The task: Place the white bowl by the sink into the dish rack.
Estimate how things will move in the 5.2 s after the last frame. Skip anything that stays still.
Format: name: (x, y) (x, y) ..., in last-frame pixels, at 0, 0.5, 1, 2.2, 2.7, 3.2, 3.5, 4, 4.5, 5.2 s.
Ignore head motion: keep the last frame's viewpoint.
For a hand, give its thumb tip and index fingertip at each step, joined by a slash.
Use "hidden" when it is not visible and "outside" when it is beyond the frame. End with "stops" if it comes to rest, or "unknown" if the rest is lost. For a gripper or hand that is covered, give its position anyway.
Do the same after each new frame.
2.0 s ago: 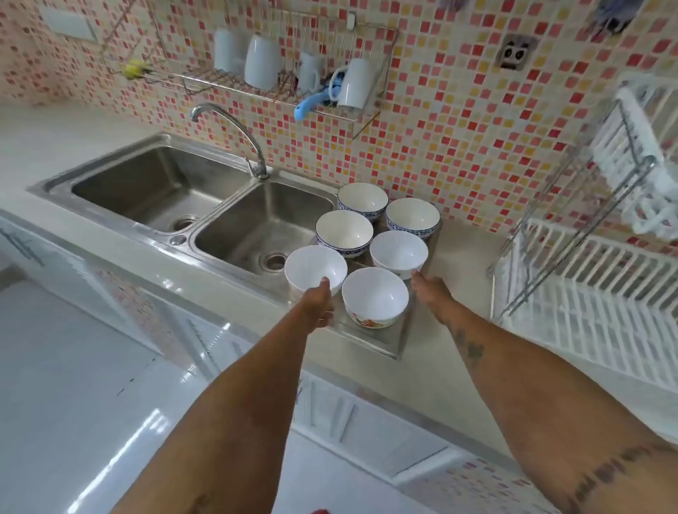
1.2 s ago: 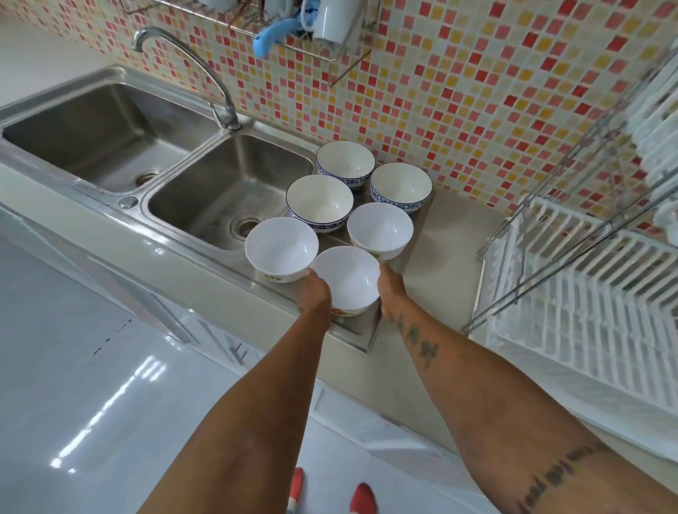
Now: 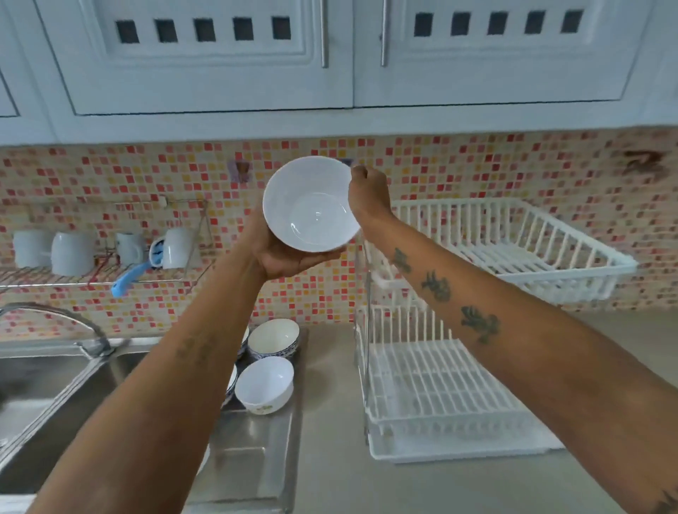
white bowl with orange print: (311, 203) (515, 200) (544, 242) (534, 254) stops
white bowl with orange print: (203, 458) (203, 458) (203, 458) (203, 458) (203, 458) (203, 458) (175, 449) (175, 452) (174, 329) (471, 188)
left hand: (294, 187)/(329, 205) (511, 166)/(492, 193) (566, 258)/(525, 232) (344, 200)/(341, 206) (103, 340)/(100, 351) (137, 439)/(135, 450) (138, 452)/(136, 462) (139, 476)/(140, 468) (147, 320)/(156, 325) (452, 159)/(469, 186)
right hand: (360, 169)/(342, 185) (556, 158)/(527, 181) (553, 225)/(553, 232) (390, 179)/(388, 196) (181, 330)/(186, 340) (193, 425)/(203, 428) (200, 433)/(200, 430) (207, 435)/(195, 435) (215, 317)/(207, 304) (507, 180)/(492, 153)

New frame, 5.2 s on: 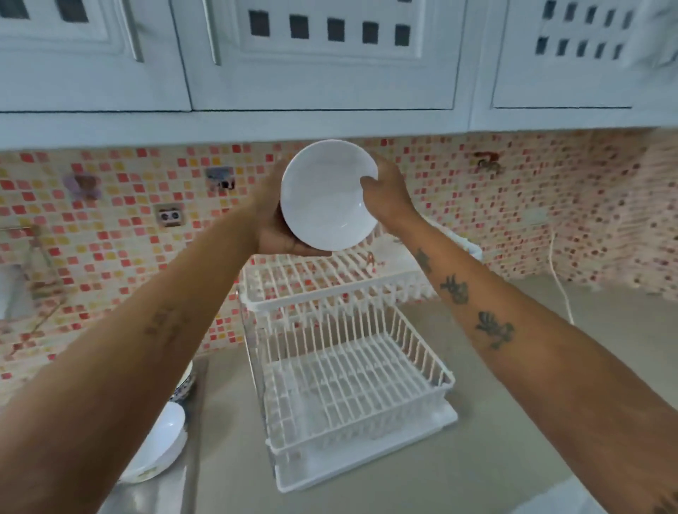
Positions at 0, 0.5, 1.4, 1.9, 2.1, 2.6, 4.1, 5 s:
white bowl with orange print: (329, 195) (400, 194) (411, 244) (403, 251) stops
white bowl with orange print: (157, 443) (157, 443) (157, 443) (157, 443) (157, 443) (157, 443) (155, 437) (180, 196)
left hand: (309, 166)/(333, 192) (398, 169)/(375, 178) (418, 265)/(395, 234) (365, 220)/(348, 215) (273, 211)/(266, 222) (4, 363)/(16, 385) (134, 467)/(143, 449) (145, 187)/(185, 187)
right hand: (369, 184)/(355, 158) (432, 189)/(417, 182) (414, 229)/(411, 228) (411, 209)/(404, 214) (324, 203)/(317, 212) (58, 326)/(61, 343) (176, 413)/(177, 402) (220, 180)/(229, 158)

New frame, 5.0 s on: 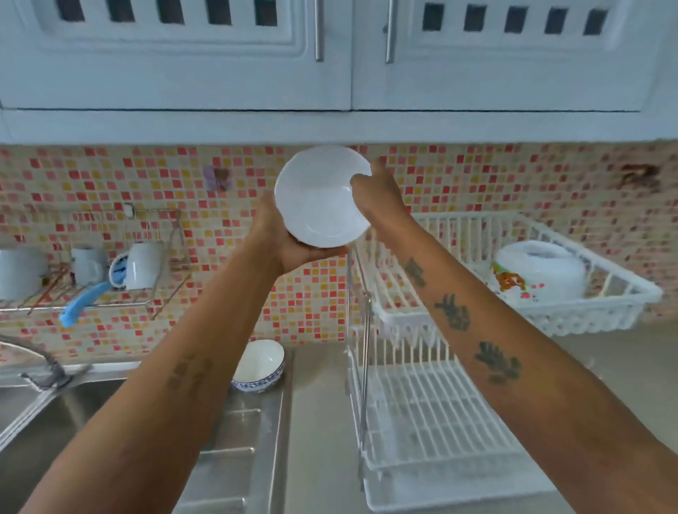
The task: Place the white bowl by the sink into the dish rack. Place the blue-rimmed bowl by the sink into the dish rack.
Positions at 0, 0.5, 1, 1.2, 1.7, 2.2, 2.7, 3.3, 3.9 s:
white bowl with orange print: (323, 196) (504, 210) (552, 230) (543, 249) (537, 268) (544, 263) stops
left hand: (292, 185)/(323, 187) (493, 184)/(495, 209) (580, 263)/(543, 216) (565, 279)/(536, 229) (553, 300)/(530, 247) (473, 243)/(448, 219) (189, 276)/(182, 284) (96, 394)/(115, 413) (133, 418)/(152, 425)
right hand: (360, 183)/(366, 160) (565, 183)/(554, 186) (602, 202)/(566, 233) (582, 223)/(566, 244) (571, 244)/(569, 251) (496, 200)/(491, 191) (221, 249)/(215, 241) (181, 373)/(195, 375) (197, 397)/(195, 393)

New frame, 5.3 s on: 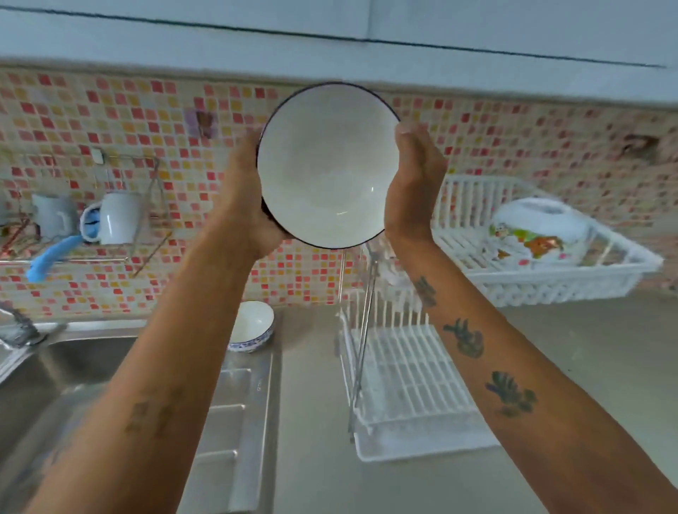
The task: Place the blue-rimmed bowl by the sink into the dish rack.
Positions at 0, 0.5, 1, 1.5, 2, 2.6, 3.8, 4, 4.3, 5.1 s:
blue-rimmed patterned bowl: (329, 165) (454, 182) (438, 226) (433, 244) (440, 261) stops
blue-rimmed floral bowl: (250, 325) (250, 325) (250, 325) (250, 325) (250, 325) (250, 325) (244, 322) (244, 325) (246, 305) (317, 172)
left hand: (275, 134)/(317, 139) (438, 132)/(448, 170) (463, 249)/(420, 202) (440, 275)/(418, 211) (434, 190)/(405, 164) (227, 282)/(228, 299) (230, 348)/(231, 335) (232, 347)/(230, 329) (231, 330)/(231, 306) (267, 136)/(323, 165)
right hand: (396, 135)/(392, 151) (533, 128)/(478, 150) (457, 196)/(449, 210) (452, 228)/(445, 233) (449, 186)/(445, 175) (228, 213)/(242, 221) (262, 336)/(267, 318) (263, 340)/(269, 319) (267, 320)/(272, 298) (369, 175)/(356, 134)

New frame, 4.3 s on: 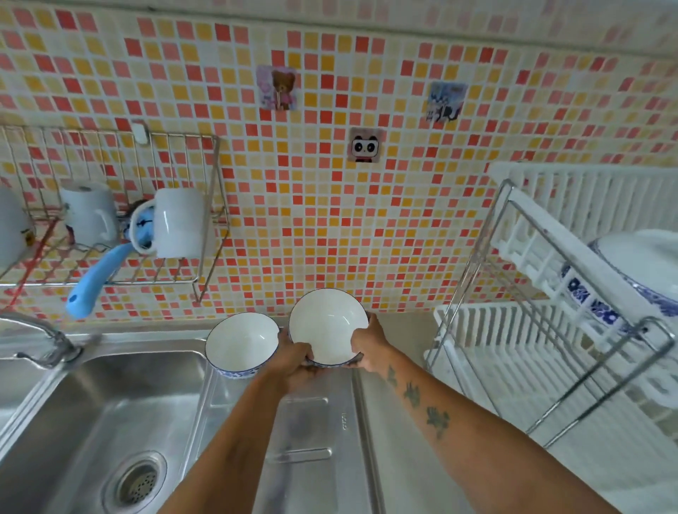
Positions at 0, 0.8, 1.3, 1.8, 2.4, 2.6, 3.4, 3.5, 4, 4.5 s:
blue-rimmed floral bowl: (328, 327) (640, 189) outside outside outside outside hidden hidden hidden hidden
blue-rimmed floral bowl: (243, 344) (243, 344) (243, 344) (243, 344) (243, 344) (243, 344) (243, 344) (243, 344) (245, 345) (251, 332)
left hand: (314, 361)/(306, 327) (520, 114)/(613, 170) outside outside outside outside/(667, 205) (255, 306)/(257, 332) (225, 327)/(223, 342) (203, 336)/(217, 356) (220, 352)/(220, 336)
right hand: (355, 346)/(353, 316) outside outside outside outside outside (288, 273)/(289, 285) (283, 288)/(285, 303) (254, 338)/(267, 330) (271, 321)/(276, 320)

